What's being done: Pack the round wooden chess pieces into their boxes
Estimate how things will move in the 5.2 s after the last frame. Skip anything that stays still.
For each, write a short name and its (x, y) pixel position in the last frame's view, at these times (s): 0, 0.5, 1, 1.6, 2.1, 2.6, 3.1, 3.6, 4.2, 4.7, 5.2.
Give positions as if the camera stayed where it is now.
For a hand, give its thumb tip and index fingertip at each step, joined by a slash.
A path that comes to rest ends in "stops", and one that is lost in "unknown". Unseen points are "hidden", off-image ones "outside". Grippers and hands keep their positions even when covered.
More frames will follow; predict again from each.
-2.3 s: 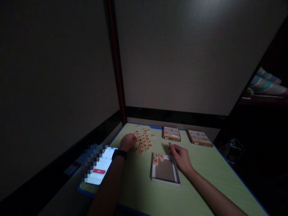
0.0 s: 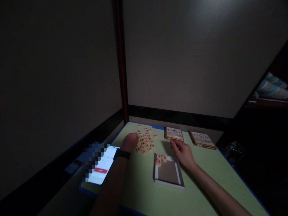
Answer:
round wooden chess piece: (155, 136) (154, 134) (156, 132) (173, 150) (171, 161) (166, 167) (163, 165) (164, 164) hidden hidden hidden
round wooden chess piece: hidden hidden hidden (165, 147) (163, 144) (163, 145) (163, 145) (167, 152) (164, 164) stops
left hand: (136, 138)/(137, 140) (137, 142)/(139, 141) (137, 137)/(139, 136) (168, 150)/(166, 145) (167, 145)/(163, 143) (167, 146)/(163, 144) (167, 147)/(164, 145) (169, 155)/(167, 150) (156, 137)/(156, 138) (140, 131)/(141, 135) (136, 138)/(134, 140)
right hand: (170, 141)/(169, 145) (156, 137)/(152, 137) (160, 137)/(155, 134) (172, 151)/(169, 149) (169, 165)/(172, 164) (168, 173)/(166, 164) (165, 167)/(164, 164) (168, 158)/(166, 151) (165, 168)/(161, 162) (165, 167)/(159, 158) (167, 158)/(164, 157)

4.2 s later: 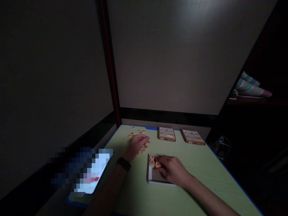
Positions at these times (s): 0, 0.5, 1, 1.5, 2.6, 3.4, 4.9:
left hand: (149, 138)/(149, 140) (133, 134)/(134, 137) (130, 141)/(128, 143) (133, 140)/(133, 144) (142, 149)/(143, 146) (141, 151)/(142, 150) (139, 151)/(139, 150)
right hand: (158, 168)/(155, 163) (159, 167)/(153, 159) (160, 158)/(157, 157) (164, 154)/(161, 155) (164, 154)/(161, 155) (163, 154)/(161, 156) (159, 172)/(157, 173)

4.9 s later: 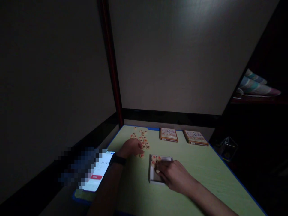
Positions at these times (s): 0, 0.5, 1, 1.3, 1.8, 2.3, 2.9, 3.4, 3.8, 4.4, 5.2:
round wooden chess piece: hidden hidden hidden hidden hidden (156, 165) (154, 171) stops
left hand: (141, 151)/(141, 151) (140, 151)/(140, 152) (139, 152)/(140, 150) (139, 152)/(140, 150) (144, 149)/(143, 148) (155, 167)/(155, 162) (151, 167)/(148, 163) (150, 168)/(149, 164) (151, 169)/(149, 165) (149, 154)/(147, 153) (137, 150)/(138, 148)
right hand: (160, 172)/(159, 173) (163, 176)/(159, 177) (156, 177)/(155, 173) (158, 174)/(155, 173) (157, 167)/(155, 166) (157, 167)/(152, 164) (155, 176)/(152, 171) (156, 174)/(153, 169) (156, 173)/(153, 170) (158, 164)/(156, 163) (167, 153)/(166, 155)

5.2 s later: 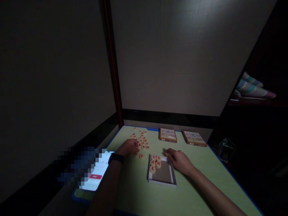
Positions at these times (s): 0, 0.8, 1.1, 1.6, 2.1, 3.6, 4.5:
round wooden chess piece: hidden hidden hidden hidden hidden (151, 148) (165, 166)
round wooden chess piece: (141, 156) (141, 156) (141, 156) (141, 156) (142, 157) hidden (155, 145)
left hand: (136, 150)/(137, 148) (135, 149)/(136, 149) (135, 149)/(135, 148) (141, 157)/(142, 155) (141, 160)/(145, 156) (150, 152)/(152, 148) (158, 147)/(153, 144)
right hand: (166, 154)/(165, 155) (167, 153)/(166, 155) (166, 153)/(166, 155) (166, 154)/(166, 155) (167, 154)/(166, 155) (166, 151)/(165, 148) (167, 170)/(163, 169)

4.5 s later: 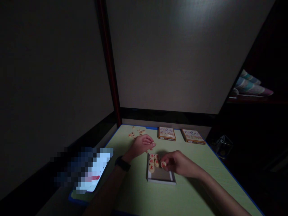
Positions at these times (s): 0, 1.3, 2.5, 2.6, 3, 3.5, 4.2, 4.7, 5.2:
round wooden chess piece: (164, 164) (161, 170) (157, 169) (157, 169) (157, 169) hidden hidden hidden hidden
round wooden chess piece: (153, 144) (153, 151) (153, 148) (154, 149) (159, 159) (158, 168) stops
left hand: (157, 146)/(152, 143) (155, 151)/(152, 151) (154, 153)/(154, 148) (155, 155)/(155, 149) (160, 163)/(159, 154) (153, 178)/(160, 159) (153, 178)/(160, 155) (152, 178)/(158, 158) (151, 179)/(158, 159)
right hand: (166, 169)/(161, 168) (166, 175)/(163, 170) (164, 165)/(161, 163) (162, 160)/(159, 157) (159, 160)/(156, 160) (163, 172)/(158, 173) (164, 173)/(159, 169) (163, 161)/(161, 159) (163, 161)/(160, 159)

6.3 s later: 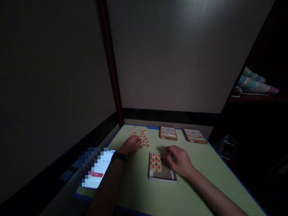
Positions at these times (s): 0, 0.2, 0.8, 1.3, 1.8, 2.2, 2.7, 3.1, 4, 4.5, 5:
round wooden chess piece: hidden hidden hidden hidden hidden hidden hidden hidden (162, 155) (167, 173) (169, 176)
left hand: (140, 146)/(140, 143) (137, 141)/(139, 141) (135, 143)/(139, 139) (125, 132)/(128, 128) (134, 139)/(139, 136) (132, 139)/(136, 135) (133, 138)/(136, 136) (132, 137)/(135, 136) (145, 144)/(146, 146) (151, 152)/(154, 155) (154, 154)/(157, 157)
right hand: (168, 154)/(166, 154) (168, 154)/(166, 155) (168, 154)/(165, 156) (163, 146)/(158, 145) (148, 139)/(146, 141) (140, 137)/(140, 134) (138, 140)/(138, 137) (138, 139)/(137, 137) (164, 157)/(159, 158) (170, 176)/(165, 173) (172, 173)/(164, 174)

